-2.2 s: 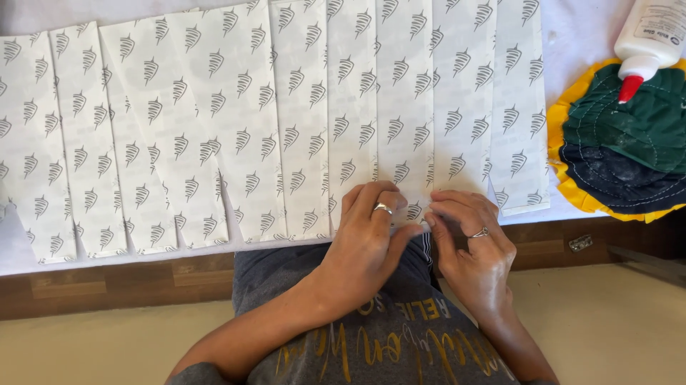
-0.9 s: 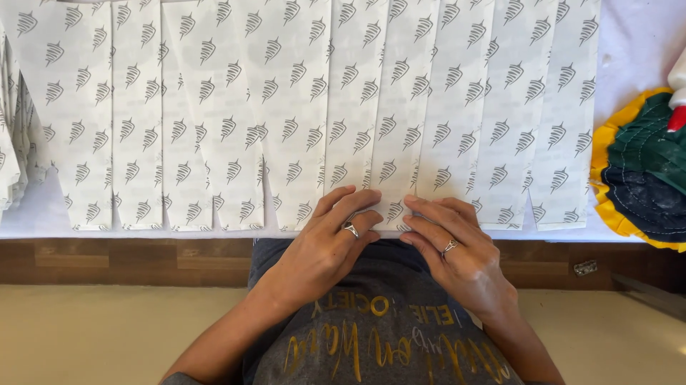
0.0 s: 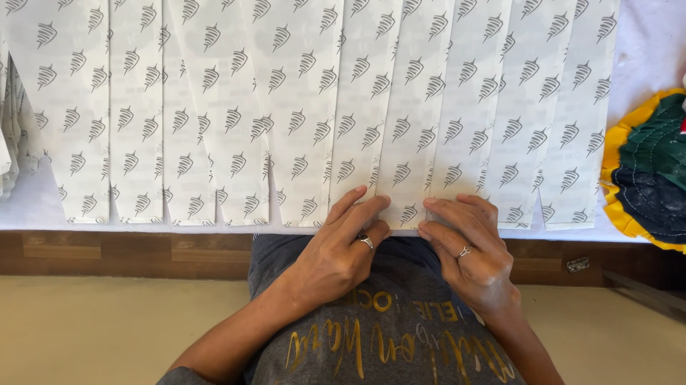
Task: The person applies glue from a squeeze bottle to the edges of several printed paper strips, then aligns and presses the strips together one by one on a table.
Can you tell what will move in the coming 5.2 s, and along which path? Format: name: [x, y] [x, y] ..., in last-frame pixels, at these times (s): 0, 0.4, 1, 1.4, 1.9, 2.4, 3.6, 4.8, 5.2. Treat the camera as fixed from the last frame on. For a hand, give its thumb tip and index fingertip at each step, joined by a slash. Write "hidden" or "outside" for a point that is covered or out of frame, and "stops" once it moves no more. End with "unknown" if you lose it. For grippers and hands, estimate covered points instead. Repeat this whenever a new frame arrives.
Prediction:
left hand: [388, 225]/[384, 226] [392, 220]/[382, 223] [399, 219]/[393, 211] [369, 220]/[388, 216] [327, 235]/[324, 222] [326, 230]/[318, 219] [328, 218]/[322, 209] [271, 227]/[270, 225] [256, 239]/[276, 222]
right hand: [421, 227]/[420, 228] [416, 219]/[425, 221] [418, 213]/[417, 209] [403, 215]/[412, 208] [359, 235]/[358, 221] [357, 233]/[357, 225] [350, 218]/[359, 215] [295, 228]/[294, 227] [299, 227]/[301, 228]

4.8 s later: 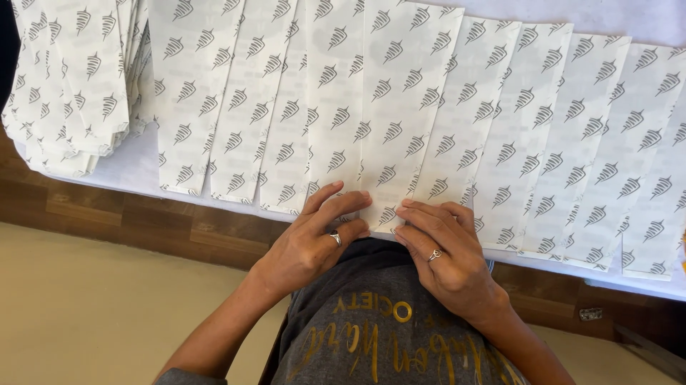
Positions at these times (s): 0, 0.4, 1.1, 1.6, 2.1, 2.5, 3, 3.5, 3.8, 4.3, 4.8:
left hand: [368, 226]/[366, 224] [358, 235]/[374, 222] [370, 220]/[361, 223] [357, 215]/[358, 214] [369, 213]/[374, 208] [604, 233]/[643, 230] outside outside outside [270, 213]/[262, 201] [300, 224]/[300, 214]
right hand: [395, 231]/[395, 230] [397, 231]/[398, 232] [398, 219]/[405, 229] [397, 216]/[401, 213] [412, 218]/[411, 216] outside outside outside outside [403, 224]/[399, 216] [330, 225]/[329, 211]

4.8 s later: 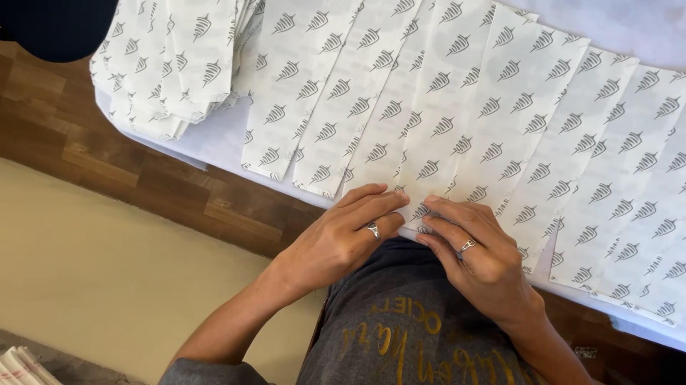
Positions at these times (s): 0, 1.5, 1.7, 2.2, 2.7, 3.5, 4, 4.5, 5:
left hand: [396, 228]/[397, 217] [404, 210]/[394, 218] [406, 207]/[398, 214] [417, 213]/[409, 191] [388, 211]/[410, 202] [339, 198]/[345, 197] [347, 191]/[347, 189] [358, 192]/[354, 183] [367, 192]/[357, 180]
right hand: [419, 233]/[425, 219] [430, 216]/[437, 226] [422, 214]/[441, 219] [430, 216]/[438, 215] [427, 218]/[431, 212] [379, 210]/[384, 209] [382, 200]/[384, 207] [369, 197]/[379, 197] [384, 204]/[380, 199]

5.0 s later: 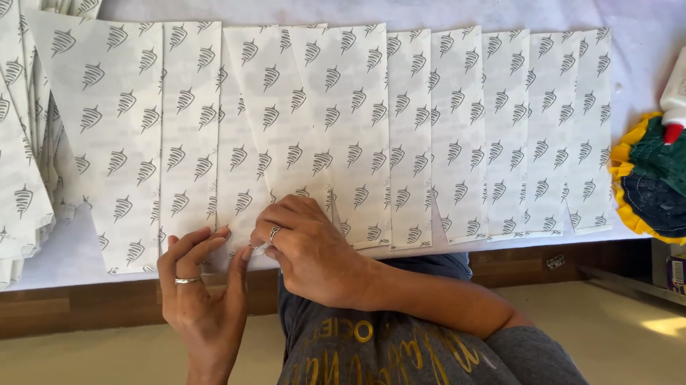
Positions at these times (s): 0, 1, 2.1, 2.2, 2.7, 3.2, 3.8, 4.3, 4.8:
left hand: [244, 246]/[222, 242] [159, 275]/[155, 264] [161, 259]/[155, 264] [159, 258]/[149, 257] [157, 252]/[149, 253] [152, 253]/[144, 252] [111, 274]/[95, 263] [125, 268]/[114, 257] unknown
right hand: [270, 247]/[258, 247] [195, 266]/[190, 254] [194, 247]/[202, 260] [198, 247]/[195, 254] [200, 248]/[192, 250] [202, 247]/[191, 250] [133, 278]/[137, 264] [134, 259]/[153, 266] [151, 255]/[158, 270]

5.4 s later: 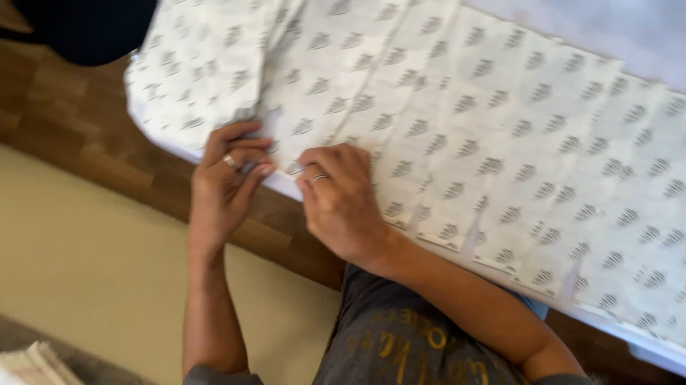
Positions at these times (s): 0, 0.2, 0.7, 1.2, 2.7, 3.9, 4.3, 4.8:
left hand: [271, 165]/[265, 163] [272, 164]/[263, 167] [275, 161]/[263, 154] [282, 164]/[267, 152] [271, 158]/[247, 155] outside outside outside
right hand: [303, 175]/[304, 183] [298, 175]/[306, 186] [293, 188]/[287, 182] [304, 201]/[308, 187] [315, 199]/[311, 195] outside outside outside

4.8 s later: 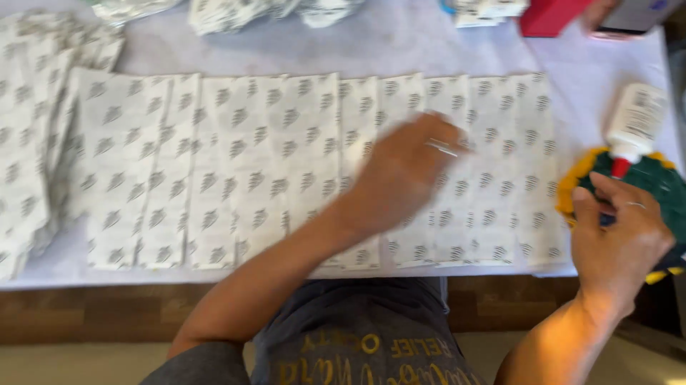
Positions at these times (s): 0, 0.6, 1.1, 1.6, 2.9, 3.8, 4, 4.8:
bunch of printed white paper strips: [319, 171] [321, 173] [320, 173] [309, 170] [275, 163] [287, 168] [286, 162] [343, 185]
left hand: [452, 152]/[453, 148] [157, 148]/[96, 143] [301, 165]/[262, 144] [274, 140]/[223, 131] [267, 148]/[229, 141] [235, 161]/[262, 138] [242, 163]/[257, 150] [234, 185]/[190, 150]
right hand: [586, 194]/[601, 179] [503, 162]/[534, 162] [384, 175]/[381, 155] [358, 170]/[357, 143] [281, 163]/[329, 124] [349, 190]/[345, 174] [364, 173]/[364, 183] [416, 198]/[441, 178]

